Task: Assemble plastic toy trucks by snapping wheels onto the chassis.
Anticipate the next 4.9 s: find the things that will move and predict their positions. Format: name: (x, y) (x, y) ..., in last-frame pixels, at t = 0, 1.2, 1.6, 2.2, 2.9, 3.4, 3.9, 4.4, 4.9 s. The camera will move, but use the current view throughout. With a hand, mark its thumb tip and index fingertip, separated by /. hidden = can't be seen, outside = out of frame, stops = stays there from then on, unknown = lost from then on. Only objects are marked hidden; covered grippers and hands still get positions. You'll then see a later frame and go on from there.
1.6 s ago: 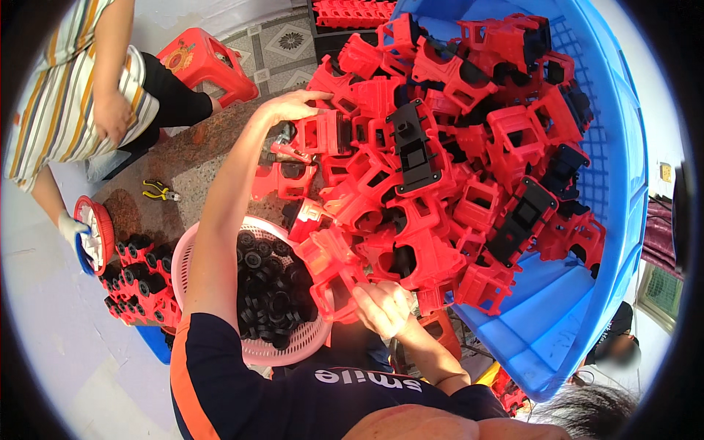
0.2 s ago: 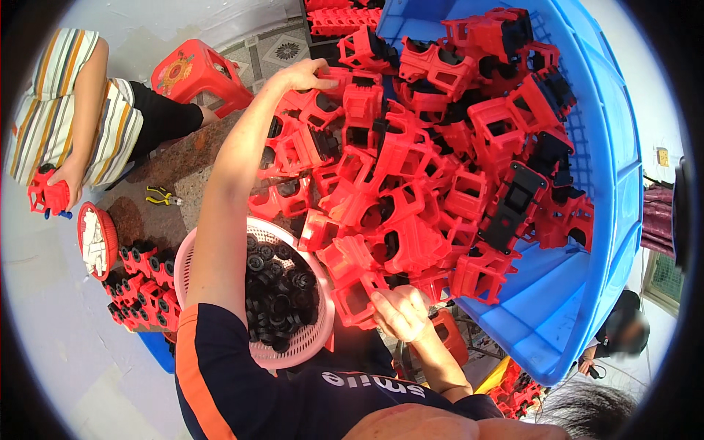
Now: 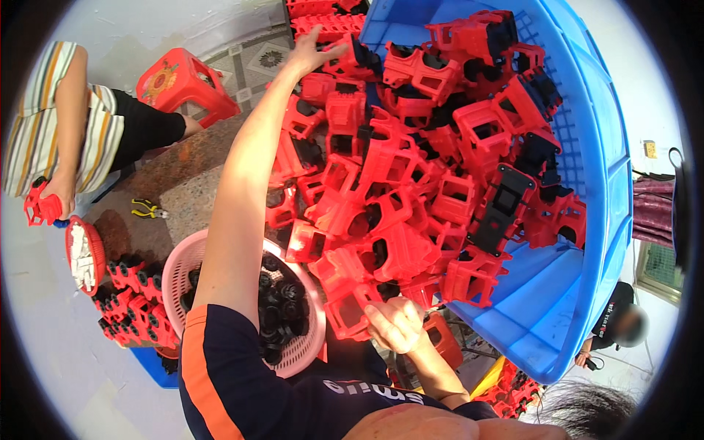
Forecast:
red toy truck body: (348, 291) (352, 302) (352, 314) (231, 365) (198, 357) (213, 368) (219, 376) (185, 349) (195, 341)
red toy truck body with black base: (352, 57) (322, 166) (307, 203) (295, 219) stops
black toy wheel: hidden hidden hidden hidden (232, 280) (219, 365) (226, 366) (174, 331) (187, 321)
black toy wheel: hidden hidden hidden hidden hidden hidden hidden (217, 322) (213, 368)
left hand: (343, 50)/(314, 33) (259, 133)/(293, 107) (277, 202)/(275, 164) (238, 357)/(241, 338) (187, 357)/(181, 329) (208, 372)/(190, 326) (224, 379)/(190, 340) (171, 339)/(166, 322) (182, 330)/(174, 313)
right hand: (371, 315)/(369, 309) (375, 313)/(375, 308) (387, 322)/(387, 317) (254, 407)/(240, 404) (231, 280)/(236, 271) (218, 371)/(217, 339) (210, 332)/(209, 320) (219, 321)/(218, 314) (216, 367)/(215, 356)

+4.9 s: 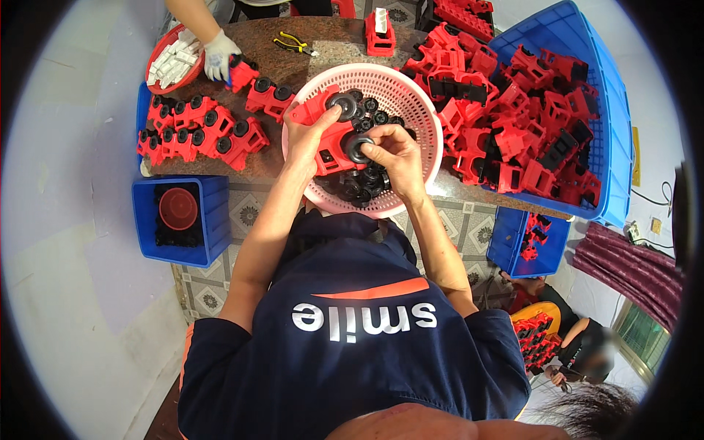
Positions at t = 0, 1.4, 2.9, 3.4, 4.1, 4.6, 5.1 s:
red toy truck body: (327, 132) (314, 155) (290, 178) (289, 137) (298, 137) (222, 75) (244, 63)
black toy wheel: hidden (360, 114) (296, 155) (287, 109) (296, 111) (217, 55) (246, 43)
black toy wheel: hidden hidden hidden (358, 127) (328, 155) (237, 70) (239, 68)
left hand: (334, 109)/(323, 100) (299, 167)/(305, 142) (312, 178)/(281, 158) (296, 123)/(269, 121) (340, 159)/(300, 115) (235, 68)/(202, 83) (280, 68)/(260, 59)
right hand: (366, 144)/(374, 133) (360, 129)/(357, 121) (312, 141)/(320, 131) (363, 134)/(364, 125) (341, 158)/(343, 132) (387, 151)/(392, 144) (466, 99)/(475, 81)

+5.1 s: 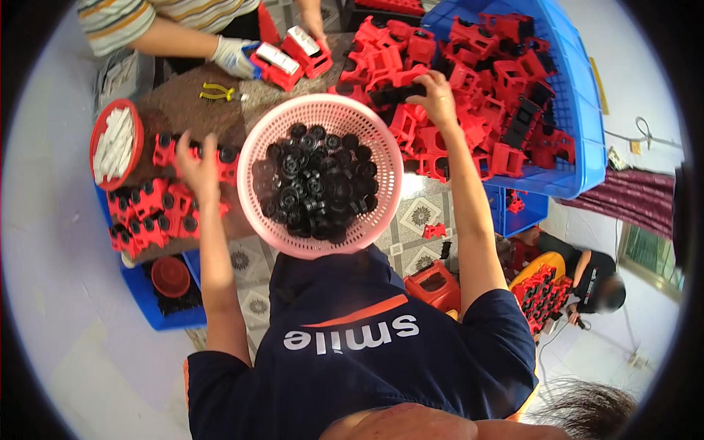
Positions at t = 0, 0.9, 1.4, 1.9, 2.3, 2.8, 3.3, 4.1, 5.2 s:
red toy truck body with black base: (398, 91) (283, 219) (290, 220) (295, 253) (261, 230) (273, 205) (280, 230) (282, 248) (281, 249)
black toy wheel: (173, 148) (176, 168) (176, 168) (176, 168) (176, 168) (176, 168) hidden hidden hidden
black toy wheel: hidden (337, 163) (304, 200) (307, 236) (254, 206) (276, 177) (278, 205) hidden hidden
black toy wheel: hidden hidden hidden hidden (295, 158) (302, 208) (308, 235) hidden hidden
black toy wheel: hidden hidden hidden hidden hidden hidden hidden (301, 149) (280, 229)
left hand: (211, 137)/(189, 133) (287, 204)/(258, 188) (297, 209)/(262, 182) (306, 243)/(278, 214) (255, 210)/(244, 201) (275, 184)/(243, 180) (301, 235)/(250, 204) (269, 240)/(253, 216) (280, 233)/(255, 224)
right hand: (411, 99)/(416, 77) (336, 164)/(343, 151) (313, 202)/(308, 188) (310, 234)/(295, 210) (291, 165)/(298, 153) (297, 213)/(298, 197) (301, 231)/(295, 198) (298, 150)/(310, 143) (286, 141)/(296, 133)

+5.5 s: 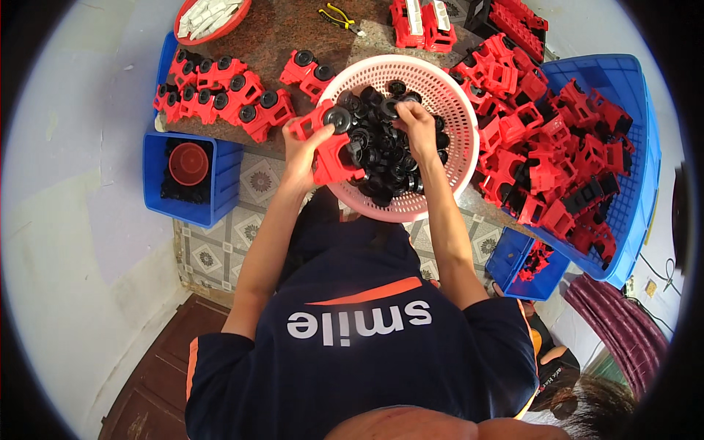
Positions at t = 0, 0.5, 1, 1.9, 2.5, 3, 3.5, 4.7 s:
red toy truck body with black base: (327, 143) (344, 136) (286, 73) (300, 45) hidden hidden hidden hidden
red toy truck body: hidden hidden hidden hidden (526, 101) (374, 146) (357, 145) (349, 185)
black toy wheel: (337, 120) (359, 114) (298, 55) (300, 40) hidden hidden hidden hidden
black toy wheel: (391, 109) (367, 155) (319, 82) hidden hidden hidden hidden hidden
black toy wheel: hidden hidden hidden hidden hidden (425, 114) (407, 126) (369, 177)
left hand: (331, 130)/(307, 116) (347, 121)/(331, 92) (310, 90)/(269, 68) (496, 133)/(482, 90) (523, 122)/(512, 92) (356, 141)/(364, 127) (362, 135)/(348, 114) (347, 185)/(342, 145)
right hand: (396, 107)/(396, 105) (370, 158)/(373, 136) (362, 147)/(371, 125) (537, 111)/(536, 109) (544, 131)/(551, 119) (428, 114)/(428, 103) (411, 128)/(418, 123) (368, 181)/(374, 142)

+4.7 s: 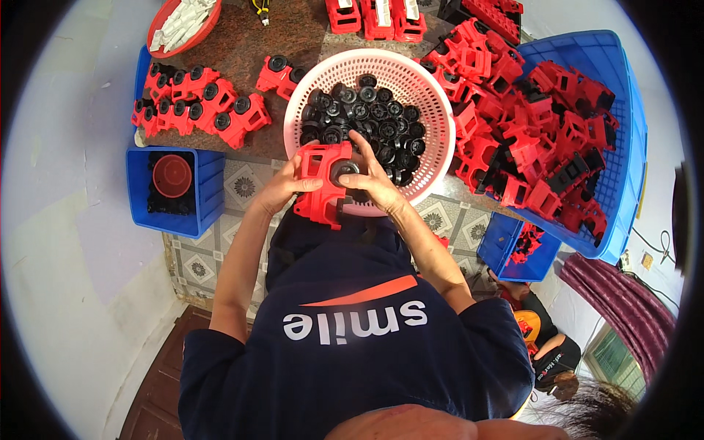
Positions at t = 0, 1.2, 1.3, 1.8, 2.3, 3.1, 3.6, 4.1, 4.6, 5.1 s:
red toy truck body: (324, 183) (300, 137) (310, 134) (328, 144) (292, 198) (329, 162) (329, 171) (321, 185) (311, 145) (317, 149)
black toy wheel: (344, 173) (309, 114) (321, 112) (340, 121) hidden hidden hidden hidden hidden hidden
black toy wheel: hidden (353, 133) (342, 149) (351, 161) hidden hidden hidden hidden hidden hidden
black toy wheel: hidden hidden hidden hidden hidden (362, 144) (353, 159) (347, 172) (325, 124) (326, 127)
black toy wheel: hidden hidden hidden hidden hidden hidden hidden hidden (364, 138) (342, 164)
left hand: (322, 184)/(316, 143) (301, 115)/(299, 105) (313, 113)/(310, 102) (345, 167)/(329, 127) (263, 144)/(326, 154) (337, 144)/(318, 121) (342, 162)/(324, 130) (333, 173)/(318, 146) (316, 123)/(296, 113) (325, 147)/(289, 117)
right hand: (342, 177)/(347, 137) (356, 131)/(355, 118) (347, 147)/(347, 135) (347, 155)/(349, 131) (332, 213)/(306, 185) (357, 143)/(364, 130) (344, 158)/(363, 130) (355, 156)/(345, 136) (369, 136)/(369, 128) (348, 161)/(346, 135)

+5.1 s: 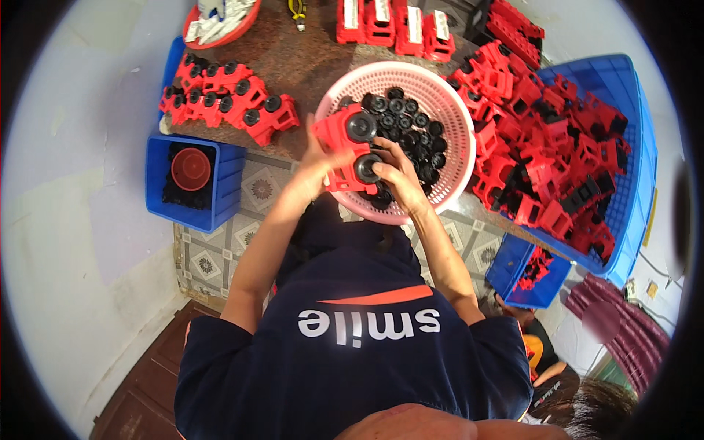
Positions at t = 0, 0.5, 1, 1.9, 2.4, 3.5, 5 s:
red toy truck body: (347, 151) (294, 69) (299, 60) (299, 60) (299, 60) (299, 60) hidden
red toy truck body: hidden hidden hidden (490, 139) (501, 139) (359, 144) (340, 137)
black toy wheel: (361, 126) (293, 44) (300, 40) (300, 40) (300, 40) hidden hidden
black toy wheel: (368, 168) (308, 63) (307, 57) (307, 57) (307, 57) (307, 57) hidden
black toy wheel: hidden hidden hidden hidden hidden (430, 138) (350, 115)
left hand: (355, 149)/(320, 119) (305, 63)/(288, 57) (328, 59)/(305, 51) (429, 161)/(428, 145) (458, 151)/(450, 150) (360, 122)/(343, 110) (347, 120)/(322, 115)
right hand: (375, 165)/(374, 141) (406, 158)/(422, 146) (495, 141)/(497, 126) (494, 148)/(498, 127) (500, 166)/(515, 144) (435, 137)/(441, 124) (393, 124)/(402, 122)

